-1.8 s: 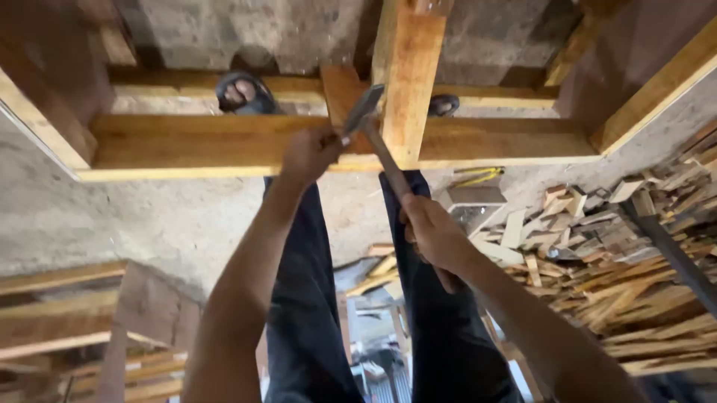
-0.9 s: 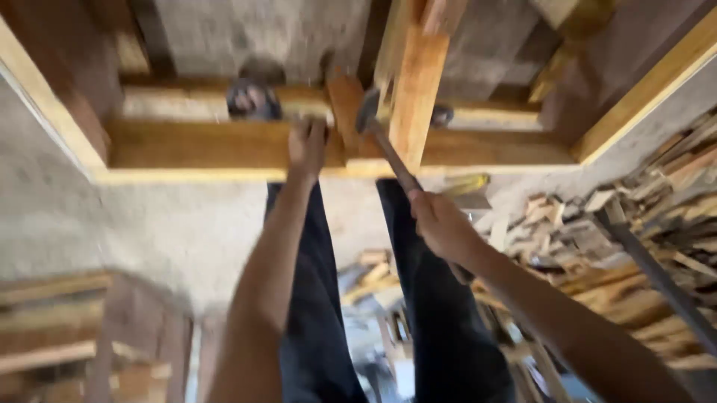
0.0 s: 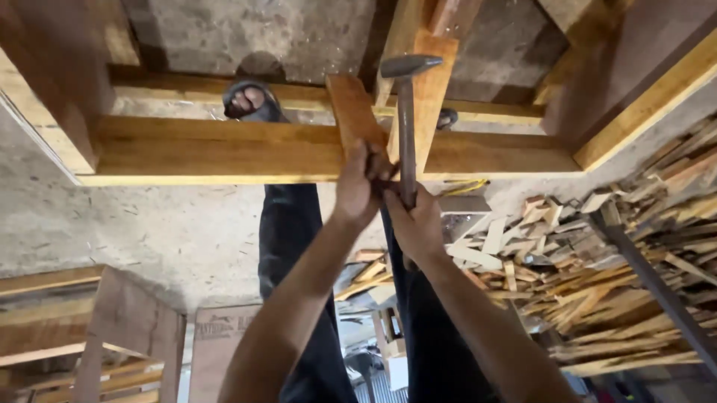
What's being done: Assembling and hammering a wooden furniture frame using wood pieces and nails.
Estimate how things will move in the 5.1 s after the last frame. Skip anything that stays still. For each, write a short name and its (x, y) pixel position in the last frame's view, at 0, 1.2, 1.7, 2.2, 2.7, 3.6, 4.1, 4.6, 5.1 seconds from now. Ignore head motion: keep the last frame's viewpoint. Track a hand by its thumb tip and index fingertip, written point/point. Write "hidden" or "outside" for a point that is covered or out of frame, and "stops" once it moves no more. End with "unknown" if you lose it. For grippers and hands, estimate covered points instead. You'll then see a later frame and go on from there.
hammer with wooden handle: (407, 140) (401, 61) (387, 91) (383, 87) (387, 95) (429, 13) (377, 98) (391, 60) (391, 48)
left hand: (353, 142)/(370, 158) (359, 70)/(357, 65) (366, 80)/(365, 78) (361, 82)/(362, 82) (363, 86)/(359, 79) (358, 75)/(343, 84) (350, 66)/(343, 69) (341, 42)/(347, 53) (337, 24)/(344, 24)
right hand: (388, 192)/(392, 191) (396, 95)/(400, 85) (391, 122)/(397, 95) (384, 111)/(392, 83) (397, 95)/(411, 79) (378, 113)/(381, 98) (382, 99)/(389, 79) (368, 94)/(381, 104) (371, 81)/(376, 94)

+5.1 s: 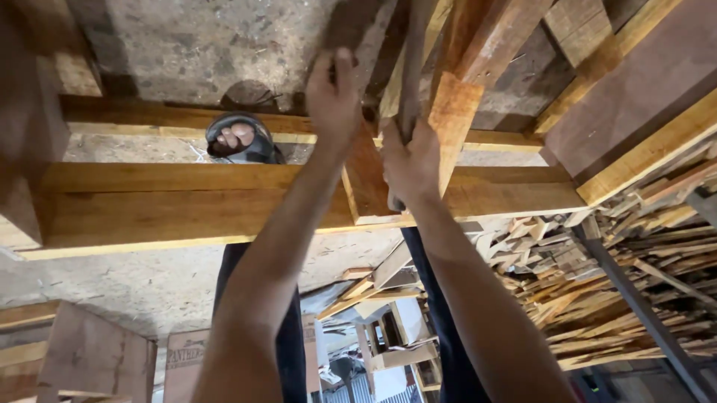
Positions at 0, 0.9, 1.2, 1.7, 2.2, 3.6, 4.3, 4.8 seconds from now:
hammer with wooden handle: (410, 84) (391, 139) (381, 142) (436, 110) (395, 170) (433, 136) (454, 203) (444, 214)
left hand: (344, 52)/(350, 50) (347, 111)/(349, 105) (342, 115)/(339, 120) (332, 107)/(328, 103) (332, 116)/(326, 106) (375, 128)/(397, 134) (386, 170)/(385, 160) (386, 173)/(383, 164)
right hand: (385, 121)/(390, 135) (395, 161)/(391, 170) (388, 165)/(389, 189) (405, 149)/(407, 149) (400, 155)/(404, 158) (405, 181)/(408, 186) (459, 248)/(455, 252) (461, 238)/(452, 263)

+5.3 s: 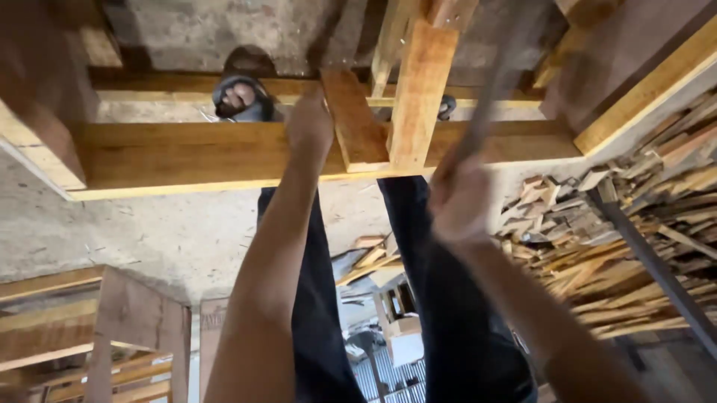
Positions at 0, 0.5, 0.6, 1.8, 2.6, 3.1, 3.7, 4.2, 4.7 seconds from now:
hammer with wooden handle: (482, 118) (411, 146) (474, 136) (412, 223) (316, 245) (329, 242) (333, 222) (343, 214) (310, 219)
left hand: (329, 113)/(325, 108) (327, 115)/(323, 106) (327, 87)/(322, 83) (323, 137)/(315, 141) (311, 211)/(304, 214) (346, 238)/(341, 231) (352, 135)/(347, 132) (354, 139)/(348, 129) (399, 155)/(401, 150)
right hand: (452, 154)/(432, 171) (442, 157)/(431, 179) (434, 146)/(434, 175) (411, 245)/(393, 262) (304, 258)/(295, 266) (324, 247)/(315, 254) (327, 237)/(324, 238) (338, 220)/(335, 231) (305, 221)/(305, 220)

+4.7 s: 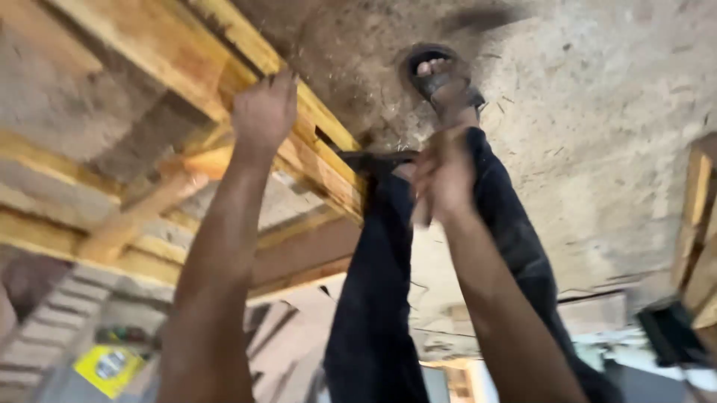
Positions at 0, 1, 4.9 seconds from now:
hammer with wooden handle: (443, 123) (401, 131) hidden
left hand: (287, 72)/(283, 65) (296, 69)/(286, 67) outside
right hand: (433, 145)/(417, 163) (401, 165)/(376, 192) outside

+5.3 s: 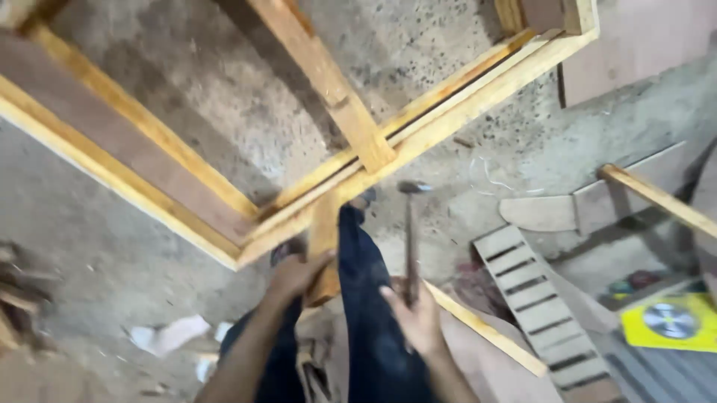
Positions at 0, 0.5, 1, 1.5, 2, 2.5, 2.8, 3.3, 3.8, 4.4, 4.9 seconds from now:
hammer with wooden handle: (411, 246) (389, 193) (379, 132) (339, 135) (344, 126) (350, 127) (353, 120) (363, 139) (358, 138) (335, 167) (368, 151)
short flat wooden block: (323, 246) (349, 219) (349, 159) (334, 155) (322, 151) (322, 151) (322, 151) (322, 151) (322, 151) (351, 156) (357, 156)
left hand: (333, 254)/(318, 267) (360, 231)/(340, 221) (348, 162)/(335, 161) (329, 155)/(331, 151) (329, 160)/(326, 147) (341, 166)/(342, 161) (349, 156)/(350, 151) (356, 159)/(357, 156) (355, 164)/(357, 160) (355, 151)/(353, 168) (359, 144)/(357, 158)
right hand: (388, 293)/(398, 283) (380, 239)/(386, 231) (381, 175)/(383, 166) (348, 170)/(345, 163) (342, 163)/(349, 159) (350, 162)/(351, 160) (356, 157)/(361, 159) (381, 150)/(395, 172) (374, 168)/(391, 168) (364, 174)/(363, 159) (385, 161)/(399, 180)

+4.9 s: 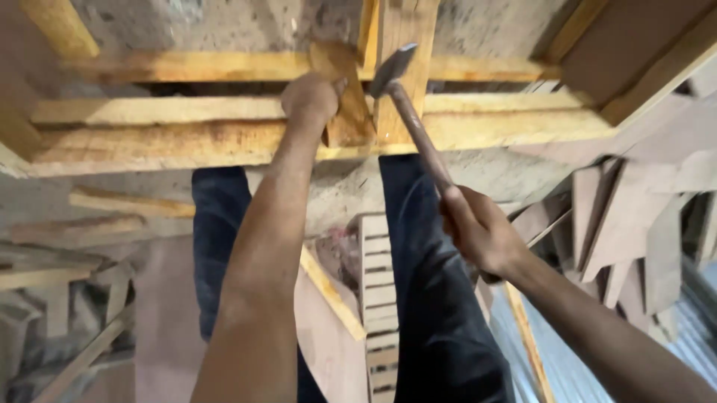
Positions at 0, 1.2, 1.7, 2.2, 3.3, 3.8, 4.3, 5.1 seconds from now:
hammer with wooden handle: (423, 146) (439, 137) (407, 109) (413, 128) (556, 78) (399, 134) (398, 99) (421, 71)
short flat wooden block: (344, 95) (345, 79) (341, 87) stops
bunch of metal nails: hidden hidden (375, 169) hidden hidden hidden (357, 154) (373, 133)
left hand: (349, 76)/(329, 90) (348, 80)/(327, 86) (364, 133)/(385, 137) (380, 180)/(389, 171) (331, 105)/(333, 101) (303, 80)/(311, 79) (350, 145)/(354, 132) (362, 98)/(381, 109)
right hand: (451, 183)/(444, 212) (448, 185)/(438, 226) (383, 181)/(384, 180) (398, 183)/(401, 197) (504, 140)/(465, 188) (425, 177)/(424, 208) (370, 167)/(370, 172) (382, 155)/(383, 158)

